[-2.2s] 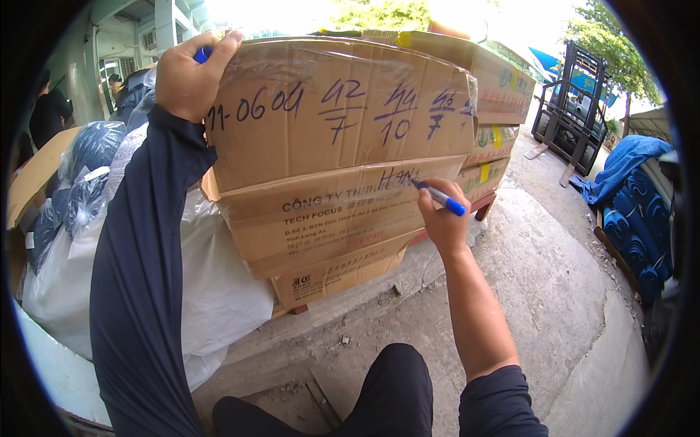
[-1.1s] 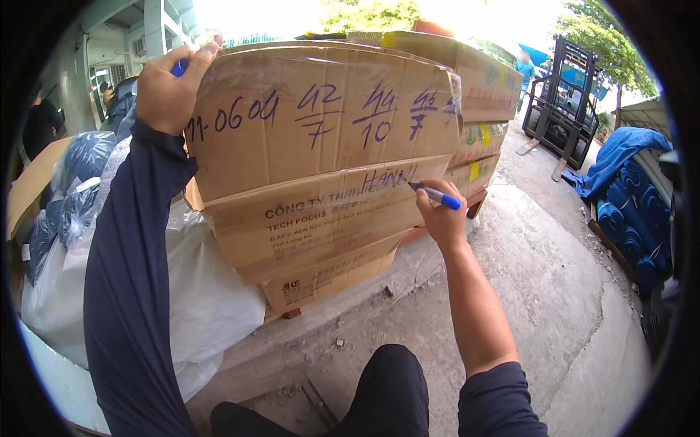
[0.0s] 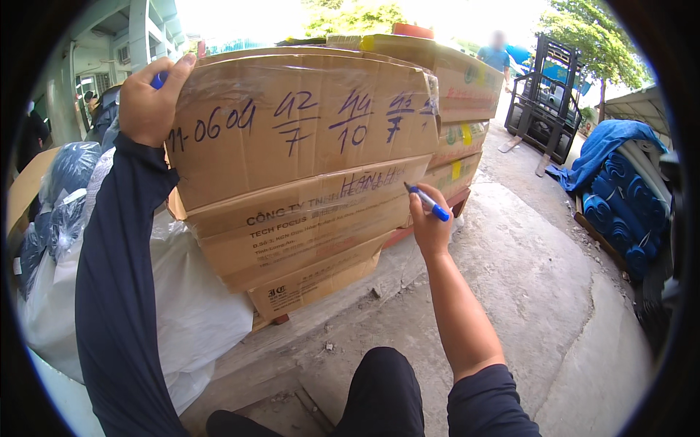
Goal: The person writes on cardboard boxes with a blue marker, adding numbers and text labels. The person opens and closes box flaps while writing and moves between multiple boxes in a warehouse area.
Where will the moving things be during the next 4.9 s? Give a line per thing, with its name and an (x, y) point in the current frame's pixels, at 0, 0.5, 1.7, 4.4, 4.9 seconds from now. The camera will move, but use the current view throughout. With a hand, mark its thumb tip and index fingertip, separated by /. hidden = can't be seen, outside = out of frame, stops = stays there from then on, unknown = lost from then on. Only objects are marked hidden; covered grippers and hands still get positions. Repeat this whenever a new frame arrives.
blue marker pen: (429, 203) (431, 190) (594, 248) (417, 371) (407, 369)
blue marker cap: (160, 80) (162, 78) (174, 78) hidden hidden
right hand: (412, 197)/(418, 187) (418, 185)/(422, 170) (586, 241)/(590, 228) (405, 378)/(411, 362) (398, 376)/(403, 360)

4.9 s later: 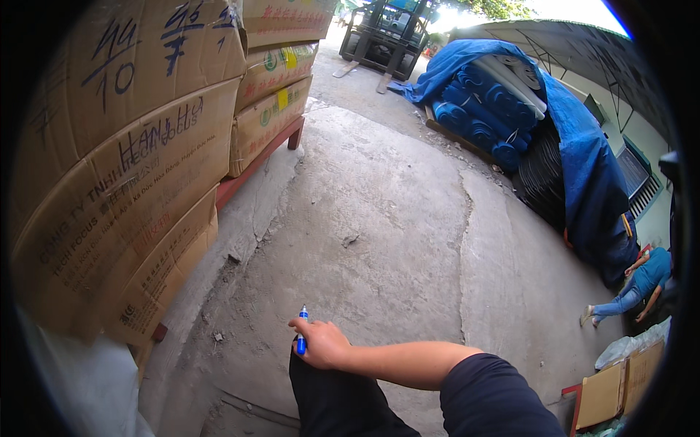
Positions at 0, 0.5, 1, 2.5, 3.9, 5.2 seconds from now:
blue marker pen: (302, 331) (336, 355) (348, 259) (232, 56) (467, 238) (103, 187)
large open cardboard box of pale soles: (120, 147) (120, 147) (108, 168) (101, 188) (352, 240) (198, 227)
right hand: (298, 343)/(293, 324) (333, 366)/(330, 349) (320, 281)/(315, 239) (232, 55)/(229, 63) (462, 246)/(456, 245) (94, 197)/(98, 194)

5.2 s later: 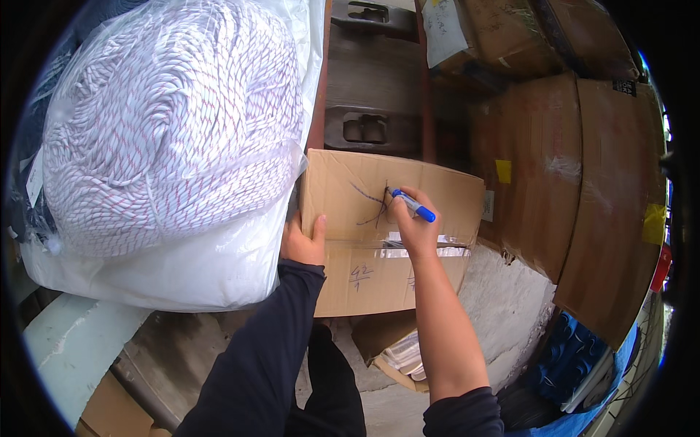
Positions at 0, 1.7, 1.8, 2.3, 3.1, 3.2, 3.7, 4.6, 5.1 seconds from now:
blue marker pen: (413, 205) (447, 206) (448, 214) (431, 205) (425, 204) (420, 214) (453, 226) (473, 214) (471, 220)
left hand: (323, 219)/(301, 211) (311, 218)/(295, 214) (311, 218)/(295, 214) (312, 218)/(294, 212) (313, 218)/(294, 212) (313, 218)/(294, 212) (311, 217)/(295, 215) stops
right hand: (397, 199)/(403, 189) (433, 206)/(437, 200) (431, 205)/(435, 199) (415, 203)/(418, 195) (403, 209)/(407, 201) (403, 213)/(406, 205) (435, 219)/(438, 211) (458, 206)/(460, 199) (459, 215)/(461, 210)

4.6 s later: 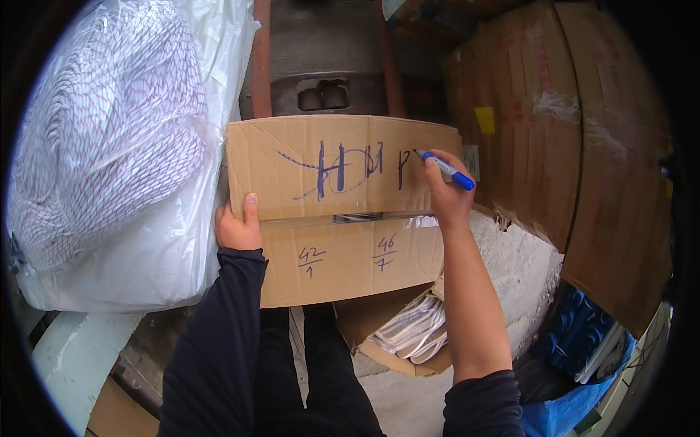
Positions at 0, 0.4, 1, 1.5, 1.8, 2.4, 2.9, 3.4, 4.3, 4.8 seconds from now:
blue marker pen: (448, 170) (448, 179) (465, 174) (462, 174) (450, 247) (367, 348) (407, 384) (386, 353) (467, 301) (425, 320)
blue marker cap: hidden hidden hidden hidden hidden (231, 241) hidden hidden (274, 345) (220, 142)
smaller cardboard box marked 42/1 and 46/7: (345, 213) (345, 213) (345, 213) (345, 213) (345, 213) (342, 212) (347, 225) (338, 237) (339, 207) (341, 207)
left hand: (251, 196)/(240, 196) (251, 196)/(239, 195) (251, 196)/(239, 194) (251, 196)/(239, 195) (252, 195)/(242, 195) (254, 235)/(234, 217) (264, 327)/(264, 316) (329, 308)/(329, 293) (295, 345)/(300, 310) (234, 133)/(229, 84)
right hand: (427, 163)/(430, 155) (431, 174)/(434, 168) (445, 165)/(446, 161) (446, 168)/(449, 163) (439, 235)/(448, 219) (354, 343)/(361, 325) (396, 381)/(413, 359) (375, 342)/(393, 328) (452, 288)/(468, 279) (421, 310)/(432, 312)

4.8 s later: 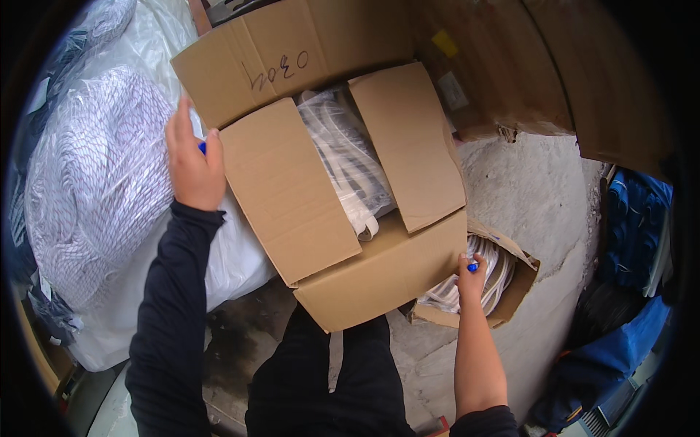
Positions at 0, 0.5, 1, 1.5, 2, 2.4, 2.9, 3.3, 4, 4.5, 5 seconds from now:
blue marker pen: (472, 264) (403, 209) (467, 233) (453, 229) (449, 234) (427, 249) (460, 235) (460, 227) (469, 222) (478, 215) (481, 215)
blue marker cap: (202, 147) (173, 84) (170, 170) hidden hidden hidden hidden hidden hidden hidden hidden
smaller cardboard box marked 42/1 and 46/7: (345, 175) (338, 161) (353, 169) (346, 172) stops
left hand: (213, 137)/(192, 100) (181, 70)/(166, 35) (188, 155)/(201, 132) (259, 234)/(247, 180) (261, 237)/(247, 180) (261, 236)/(246, 180) (263, 235)/(245, 180) (262, 236)/(249, 197) (262, 236)/(248, 185) (263, 236)/(246, 189) (262, 236)/(247, 180)
right hand: (464, 254)/(476, 254) (397, 221)/(405, 198) (449, 226)/(450, 217) (437, 229)/(438, 217) (434, 233)/(434, 222) (414, 248)/(414, 235) (438, 236)/(441, 225) (441, 228)/(445, 216) (451, 221)/(453, 211) (461, 213)/(462, 206) (462, 213)/(464, 206)

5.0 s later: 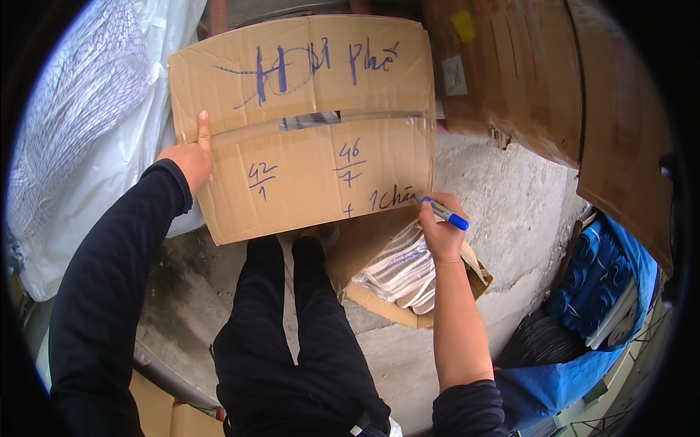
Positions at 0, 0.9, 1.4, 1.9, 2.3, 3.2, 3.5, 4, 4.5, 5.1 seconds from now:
blue marker pen: (444, 213) (391, 246) (303, 279) (287, 272) (262, 274) (400, 293) (383, 321) (404, 233) (406, 291) (299, 221)
smaller cardboard box marked 42/1 and 46/7: (307, 125) (307, 125) (307, 125) (307, 125) (307, 125) (295, 165) (313, 172) (272, 136) (297, 122) (299, 96)
left hand: (203, 177)/(201, 113) (202, 176)/(200, 126) (201, 176)/(210, 116) (214, 171)/(217, 112) (218, 174)/(214, 112) (244, 313)/(227, 298) (297, 236)/(297, 208) (204, 284)/(186, 278) (295, 230)/(299, 180) (178, 43)/(174, 36)
right hand: (424, 204)/(428, 197) (372, 241)/(379, 226) (291, 278)/(289, 260) (270, 267)/(271, 251) (245, 270)/(247, 253) (384, 266)/(400, 246) (371, 304)/(387, 290) (387, 226)/(410, 197) (396, 274)/(413, 257) (291, 229)/(297, 195)

